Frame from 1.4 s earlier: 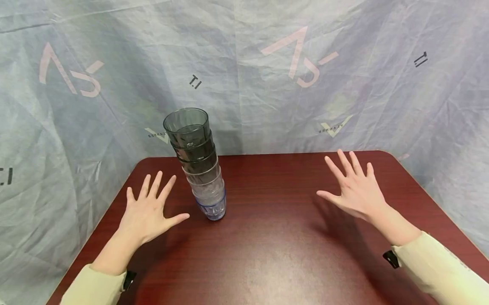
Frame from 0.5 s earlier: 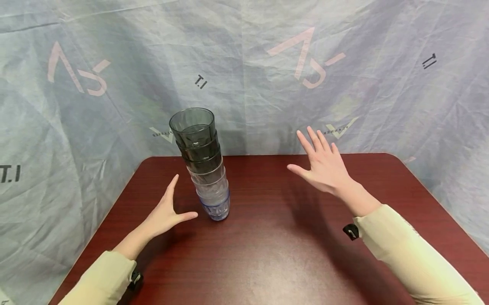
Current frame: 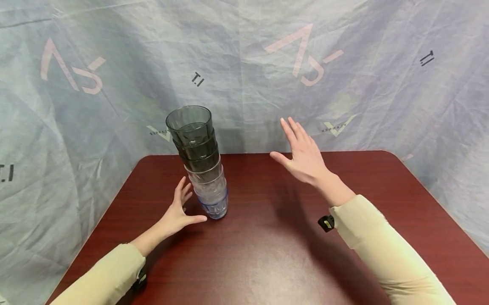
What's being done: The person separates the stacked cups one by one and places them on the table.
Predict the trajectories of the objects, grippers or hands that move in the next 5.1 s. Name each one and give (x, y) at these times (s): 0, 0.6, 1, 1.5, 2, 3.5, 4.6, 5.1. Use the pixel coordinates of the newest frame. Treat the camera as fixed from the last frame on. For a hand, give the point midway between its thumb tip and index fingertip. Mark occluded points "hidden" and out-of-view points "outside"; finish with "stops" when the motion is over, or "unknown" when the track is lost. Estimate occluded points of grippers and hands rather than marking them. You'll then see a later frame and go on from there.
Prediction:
dark gray translucent cup: (192, 127) (192, 127) (192, 127) (192, 127) (191, 127) (206, 102) (266, 136) (269, 151)
left hand: (195, 196) (208, 202) stops
right hand: (276, 136) (250, 135) (232, 123) (211, 119) (198, 124) (216, 94) (272, 131) (274, 147)

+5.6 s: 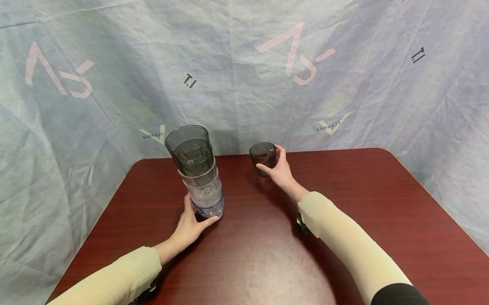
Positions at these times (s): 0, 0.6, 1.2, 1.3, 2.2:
right hand: (267, 155) (268, 159) (271, 157) (272, 154) (252, 120)

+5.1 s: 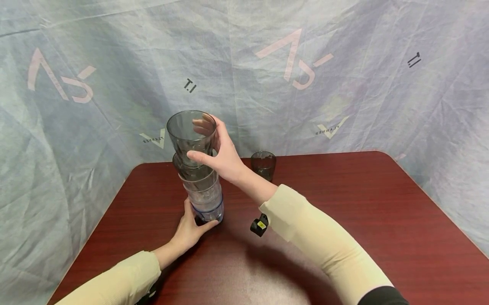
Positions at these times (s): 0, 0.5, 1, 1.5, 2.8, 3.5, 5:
dark gray translucent cup: (193, 137) (221, 126) (264, 127) (287, 141) (294, 164) stops
right hand: (198, 132) (223, 118) (267, 121) (290, 138) (298, 162) (299, 162) (227, 151)

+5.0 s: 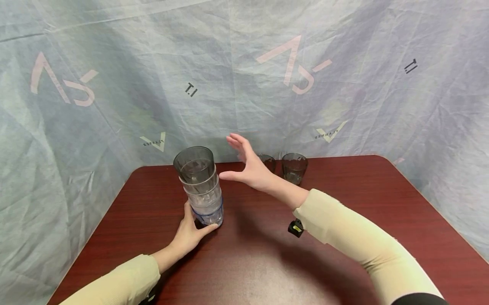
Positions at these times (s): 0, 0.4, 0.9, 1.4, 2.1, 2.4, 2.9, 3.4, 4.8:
dark gray translucent cup: (196, 166) (196, 166) (195, 166) (195, 167) (195, 162) (198, 154) (224, 144) (262, 139) (330, 155)
right hand: (227, 154) (208, 160) (198, 165) (196, 166) (198, 162) (201, 151) (228, 138) (264, 133) (334, 151)

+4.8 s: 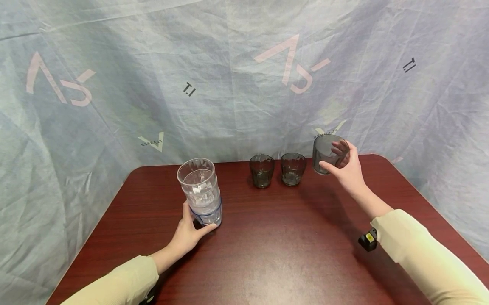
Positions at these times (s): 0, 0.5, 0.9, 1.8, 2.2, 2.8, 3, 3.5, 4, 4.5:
dark gray translucent cup: (329, 154) (331, 155) (328, 161) (325, 168) stops
right hand: (333, 150) (334, 153) (332, 159) (328, 166) (335, 154) (298, 149) (279, 150) (235, 156) (211, 171) (203, 175)

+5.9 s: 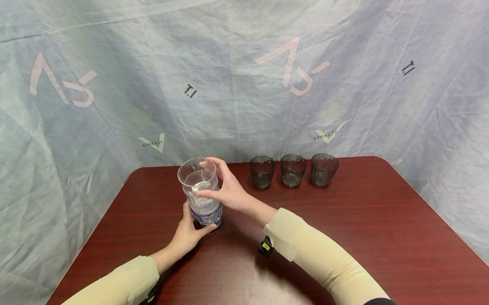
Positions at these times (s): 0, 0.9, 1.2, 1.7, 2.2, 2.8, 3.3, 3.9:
clear plastic cup: (199, 178) (229, 156) (258, 147) (306, 141) (339, 147) (359, 150) (359, 157) (357, 167)
right hand: (202, 176) (234, 147) (263, 140) (310, 137) (346, 142) (365, 145) (364, 152) (364, 161)

